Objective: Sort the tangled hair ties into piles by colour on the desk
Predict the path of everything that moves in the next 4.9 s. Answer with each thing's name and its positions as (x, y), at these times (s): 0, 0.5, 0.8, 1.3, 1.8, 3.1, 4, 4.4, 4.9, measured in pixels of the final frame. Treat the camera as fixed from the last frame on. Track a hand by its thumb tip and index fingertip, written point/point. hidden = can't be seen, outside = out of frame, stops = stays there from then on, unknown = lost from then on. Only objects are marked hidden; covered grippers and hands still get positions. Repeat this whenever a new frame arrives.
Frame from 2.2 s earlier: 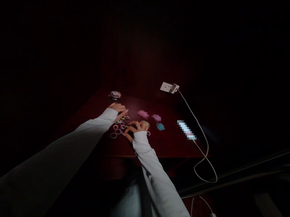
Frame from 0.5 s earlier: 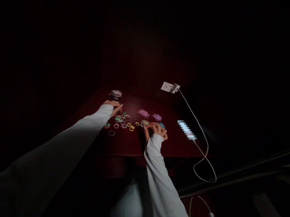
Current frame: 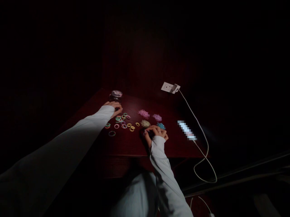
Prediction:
purple hair tie: (124, 126) (124, 126) (124, 126) (136, 124) (147, 132) (149, 134) stops
small bunch of yellow hair ties: (132, 128) (132, 128) (132, 128) (132, 128) (132, 128) (163, 135) stops
yellow hair tie: (138, 124) (138, 124) (138, 124) (138, 124) (138, 124) (138, 124) (138, 124) (138, 124) (153, 129)
left hand: (122, 109)/(120, 111) (113, 95)/(113, 104) (109, 91)/(111, 101) (112, 95)/(113, 103) (121, 102)/(120, 110) (123, 104)/(121, 112) (124, 105)/(120, 113) (125, 108)/(121, 115) (126, 109)/(122, 115)
right hand: (144, 131)/(145, 131) (124, 120)/(125, 120) (123, 121)/(126, 121) (139, 121)/(138, 123) (148, 130)/(148, 131) (162, 135)/(163, 136) (146, 132)/(144, 130) (136, 124)/(138, 124) (128, 126)/(130, 126)

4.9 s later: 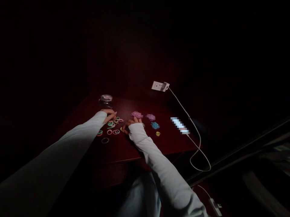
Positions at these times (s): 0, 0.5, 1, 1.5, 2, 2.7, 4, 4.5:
yellow hair tie: (147, 129) (162, 131) hidden hidden hidden (161, 134) stops
yellow hair tie: (122, 129) (122, 129) (122, 129) (145, 127) (163, 131) stops
bunch of green hair ties: hidden hidden hidden hidden hidden hidden (116, 124) (109, 124)
left hand: (117, 113)/(113, 120) (116, 113)/(112, 120) (116, 114)/(112, 121) (118, 118)/(115, 118) (117, 119)/(115, 120) (119, 113)/(119, 108) (92, 97)/(92, 100) (92, 98)/(92, 99)
right hand: (121, 130)/(123, 130) (160, 129)/(160, 131) (137, 130)/(138, 129) (145, 126)/(146, 127) (162, 127)/(162, 131) (117, 117)/(119, 111) (118, 127)/(117, 125) (112, 125)/(112, 125)

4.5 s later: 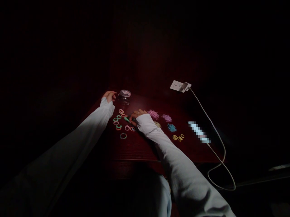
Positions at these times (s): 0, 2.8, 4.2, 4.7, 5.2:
bunch of green hair ties: (127, 119) hidden (120, 116) (118, 118) (124, 116)
right hand: (130, 121)/(129, 121) (135, 114)/(134, 113) (121, 116)/(119, 114) (119, 117)/(117, 117) (125, 116)/(124, 116)

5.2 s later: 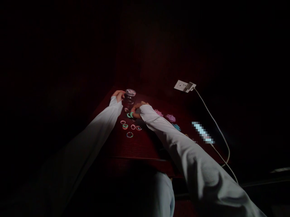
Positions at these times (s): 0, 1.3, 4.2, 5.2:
bunch of green hair ties: (130, 115) (154, 133) hidden hidden
bunch of pink hair ties: hidden hidden (141, 118) (134, 123)
right hand: (131, 116)/(130, 115) (153, 134)/(152, 134) (139, 118)/(139, 117) (134, 123)/(135, 125)

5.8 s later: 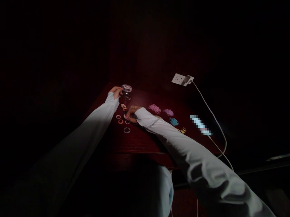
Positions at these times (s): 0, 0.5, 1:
bunch of pink hair ties: (126, 116) (117, 116) (126, 101)
right hand: (124, 117)/(126, 118) (113, 118)/(120, 118) (124, 102)/(126, 103)

